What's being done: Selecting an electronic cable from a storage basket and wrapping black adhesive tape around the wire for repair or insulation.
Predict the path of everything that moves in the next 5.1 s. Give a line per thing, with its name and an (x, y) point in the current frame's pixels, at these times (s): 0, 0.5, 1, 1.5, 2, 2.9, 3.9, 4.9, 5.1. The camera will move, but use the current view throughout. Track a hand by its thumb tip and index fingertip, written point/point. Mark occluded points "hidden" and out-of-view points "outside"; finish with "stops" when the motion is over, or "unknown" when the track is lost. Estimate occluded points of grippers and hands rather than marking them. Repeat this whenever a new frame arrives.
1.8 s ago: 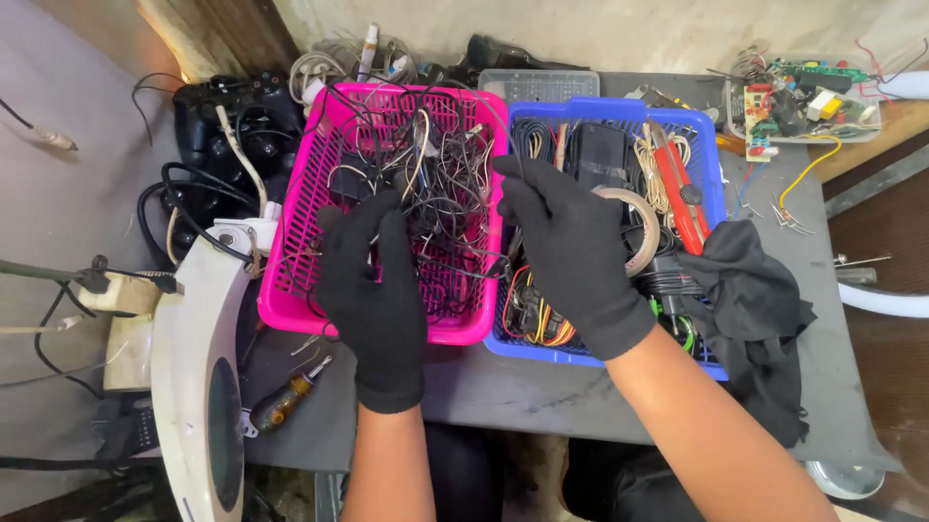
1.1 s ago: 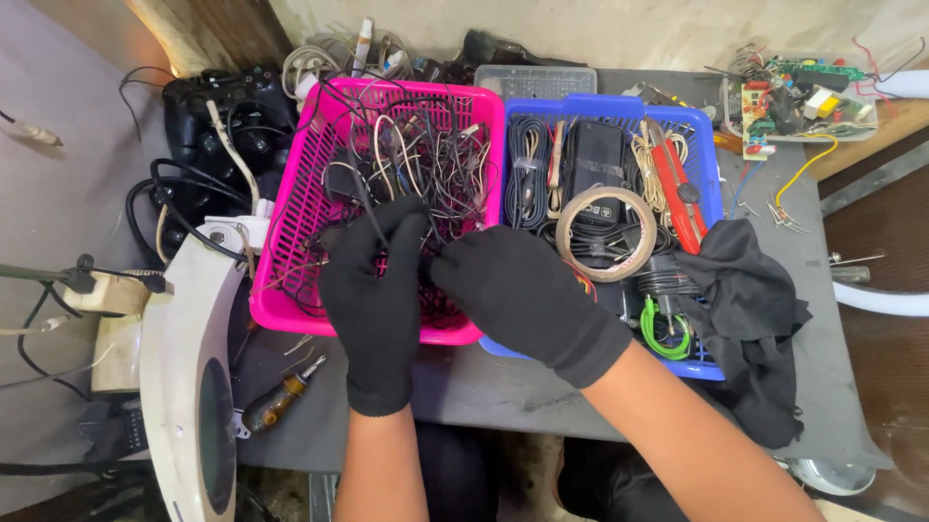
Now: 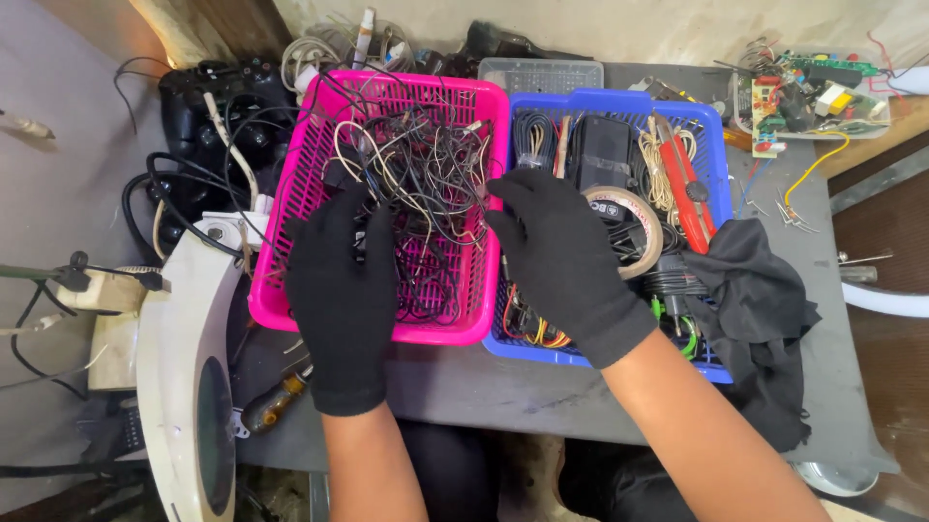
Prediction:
white and blue wire harness with white connector: (473, 151) (473, 151) (524, 112) (509, 135) (529, 136) (511, 143) (394, 211) (550, 188) (549, 190)
tangle of black and white cables: (404, 188) (394, 182) (395, 177) (391, 177) (395, 194) (381, 203) (386, 191) stops
left hand: (383, 211)/(369, 189) (451, 221)/(446, 198) (462, 229)/(446, 227) (490, 245)/(462, 194) (300, 228)/(345, 224) (298, 268)/(274, 235) (444, 235)/(434, 231) (504, 231)/(457, 155) (510, 227)/(471, 160)
right hand: (489, 209)/(485, 186) (469, 218)/(475, 212) (560, 141)/(546, 141) (527, 162)/(509, 161) (591, 142)/(573, 167) (589, 154)/(557, 173) (457, 234)/(464, 197) (621, 161)/(572, 175) (609, 168)/(562, 194)

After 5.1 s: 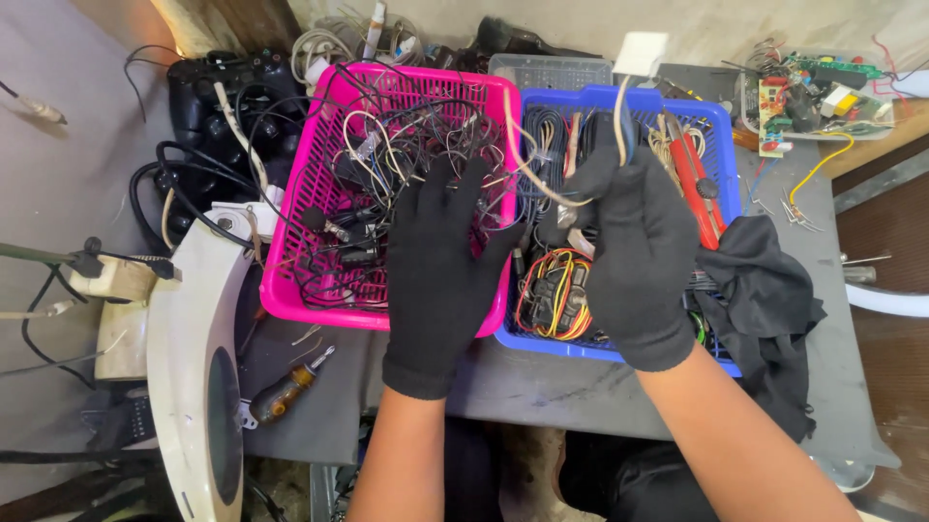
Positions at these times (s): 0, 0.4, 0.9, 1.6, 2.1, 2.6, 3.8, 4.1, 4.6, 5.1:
white and blue wire harness with white connector: (588, 181) (723, 99) (659, 139) (617, 101) (676, 117) (884, 49) (612, 91) (571, 115) (607, 102) (598, 105)
tangle of black and white cables: (392, 181) (399, 172) (396, 162) (393, 169) (401, 167) (406, 179) (421, 186) (410, 195) (410, 195) (377, 176)
left hand: (520, 223)/(483, 156) (501, 219)/(455, 164) (461, 198)/(447, 157) (458, 184)/(444, 184) (394, 183)/(401, 172) (367, 167)/(363, 163) (398, 188)/(334, 130) (363, 189)/(272, 163) (534, 232)/(528, 187) (454, 199)/(438, 171)
right hand: (626, 166)/(576, 191) (838, 98)/(795, 164) (761, 99)/(743, 170) (653, 119)/(661, 111) (780, 96)/(790, 111) outside (595, 153)/(654, 188) (561, 192)/(601, 208) (594, 161)/(639, 197) (587, 165)/(630, 194)

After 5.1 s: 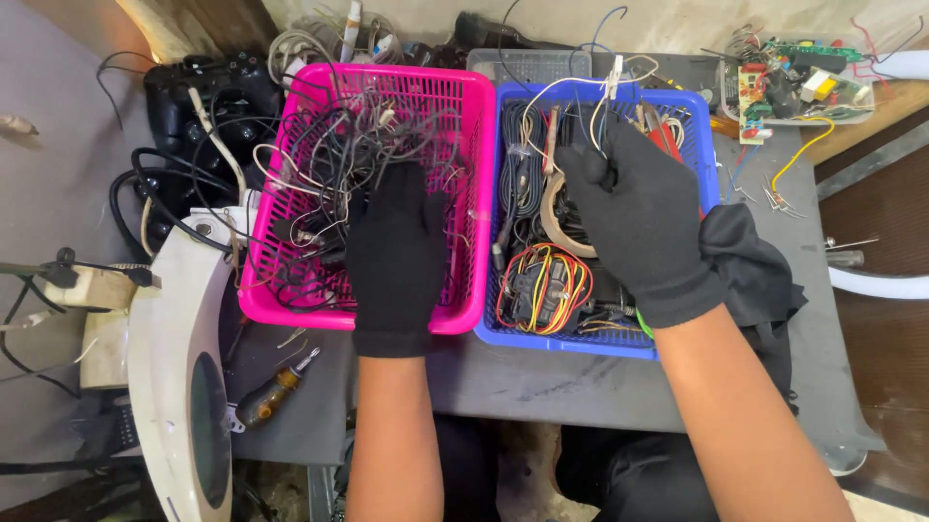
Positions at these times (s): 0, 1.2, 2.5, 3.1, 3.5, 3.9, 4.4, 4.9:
white and blue wire harness with white connector: (578, 94) (527, 158) (514, 165) (500, 216) (485, 196) (468, 185) (498, 168) (513, 172)
tangle of black and white cables: (356, 174) (384, 167) stops
scrap of clear tape: hidden hidden hidden hidden hidden (490, 186) (524, 169) (504, 176)
left hand: (438, 195)/(421, 167) (483, 201)/(479, 186) (410, 187)/(434, 181) (479, 214)/(488, 207) (423, 196)/(442, 192) (381, 199)/(395, 186) (419, 189)/(431, 152) (518, 203)/(499, 200)
right hand: (569, 156)/(613, 184) (562, 181)/(562, 189) (614, 132)/(608, 112) (514, 215)/(502, 190) (552, 175)/(538, 177) (554, 173)/(550, 164) (586, 151)/(580, 144) (568, 158)/(565, 152)

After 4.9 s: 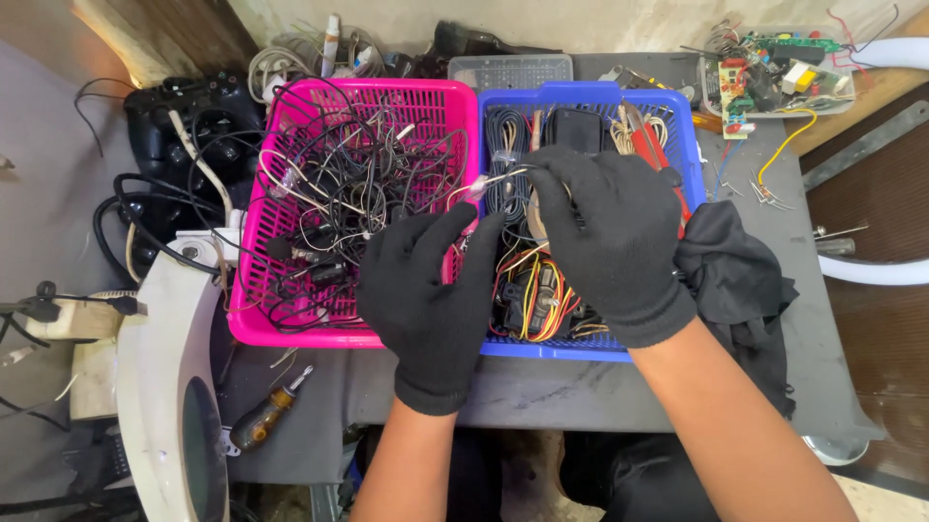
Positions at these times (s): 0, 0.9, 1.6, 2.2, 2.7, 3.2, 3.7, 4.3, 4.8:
white and blue wire harness with white connector: (486, 183) (498, 170) (502, 171) (480, 216) (483, 214) (483, 209) (483, 210) (510, 177) (474, 218)
scrap of clear tape: (478, 187) (436, 202) hidden hidden hidden hidden (599, 449) (594, 369) (483, 241)
left hand: (493, 213)/(473, 212) (429, 222)/(431, 223) (575, 425)/(567, 414) (626, 462)/(608, 446) (597, 439)/(609, 427) (577, 435)/(615, 425) (576, 443)/(597, 456) (581, 370)/(572, 356) (474, 250)/(472, 252)
right hand: (541, 167)/(537, 161) (572, 152)/(563, 136) (575, 147)/(564, 129) (531, 190)/(518, 173) (537, 185)/(524, 167) (539, 180)/(526, 167) (537, 179)/(525, 167) (575, 157)/(555, 133) (485, 253)/(479, 230)

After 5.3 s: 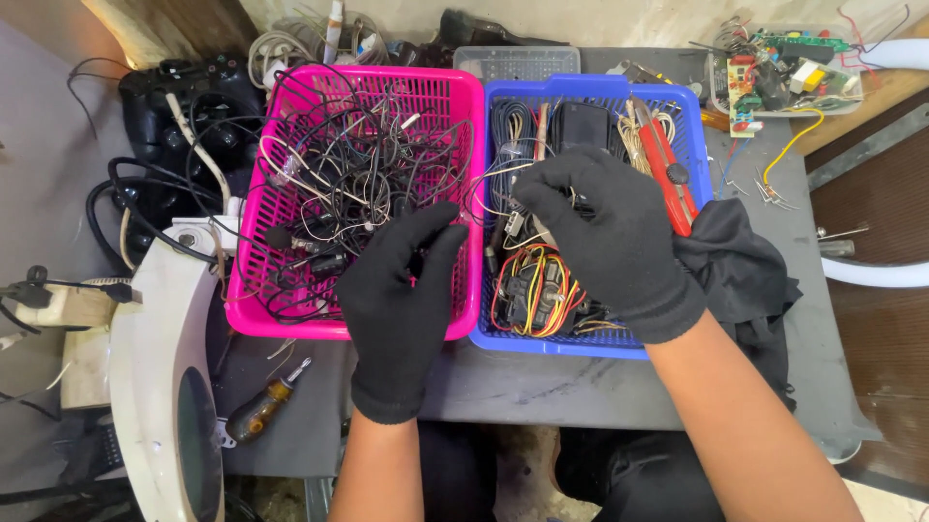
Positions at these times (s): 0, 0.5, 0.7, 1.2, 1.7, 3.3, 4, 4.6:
white and blue wire harness with white connector: (496, 191) (490, 198) (490, 215) (487, 211) (486, 208) hidden (488, 241) (504, 230)
scrap of clear tape: (464, 218) (450, 221) (443, 222) hidden hidden (420, 287) (498, 211) (483, 253)
left hand: (460, 231)/(458, 216) (502, 240)/(497, 211) (448, 224)/(441, 216) (74, 376)/(126, 342) (156, 314)/(187, 294) (394, 292)/(456, 157) (475, 250)/(469, 216) (467, 263)/(468, 256)
right hand: (521, 188)/(528, 189) (505, 216)/(511, 212) (538, 243)/(502, 217) (516, 198)/(506, 201) (516, 194)/(510, 192) (459, 281)/(444, 238) (504, 221)/(505, 215) (502, 242)/(507, 215)

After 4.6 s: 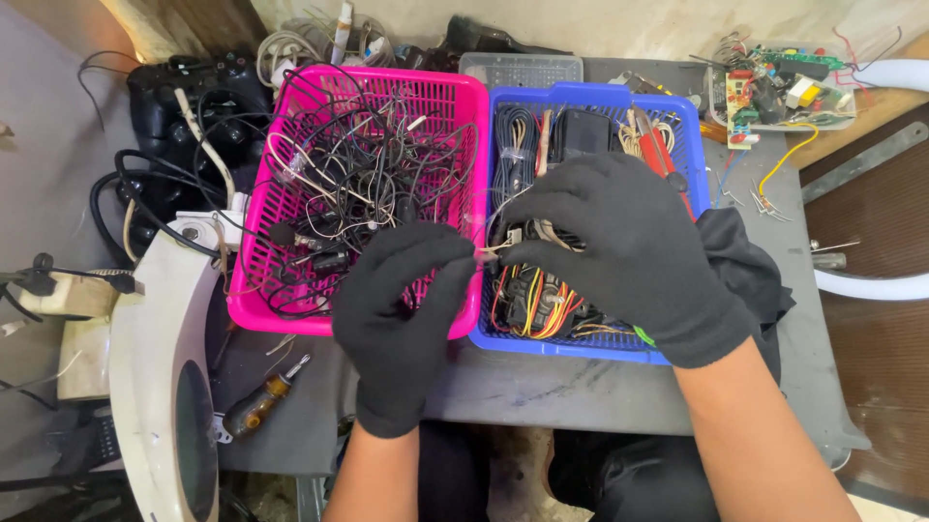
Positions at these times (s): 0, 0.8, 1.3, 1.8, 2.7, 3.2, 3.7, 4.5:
white and blue wire harness with white connector: (508, 232) (498, 215) (503, 213) (514, 208) (567, 197) (573, 176) (581, 166) (519, 221)
left hand: (471, 264)/(473, 256) (576, 477)/(570, 484) unknown
right hand: (505, 244)/(510, 217) (532, 224)/(517, 212) (538, 221)/(520, 208) (564, 195)/(541, 177) (576, 177)/(560, 133) (600, 163)/(611, 86) (626, 162)/(643, 87) (537, 183)/(536, 172)

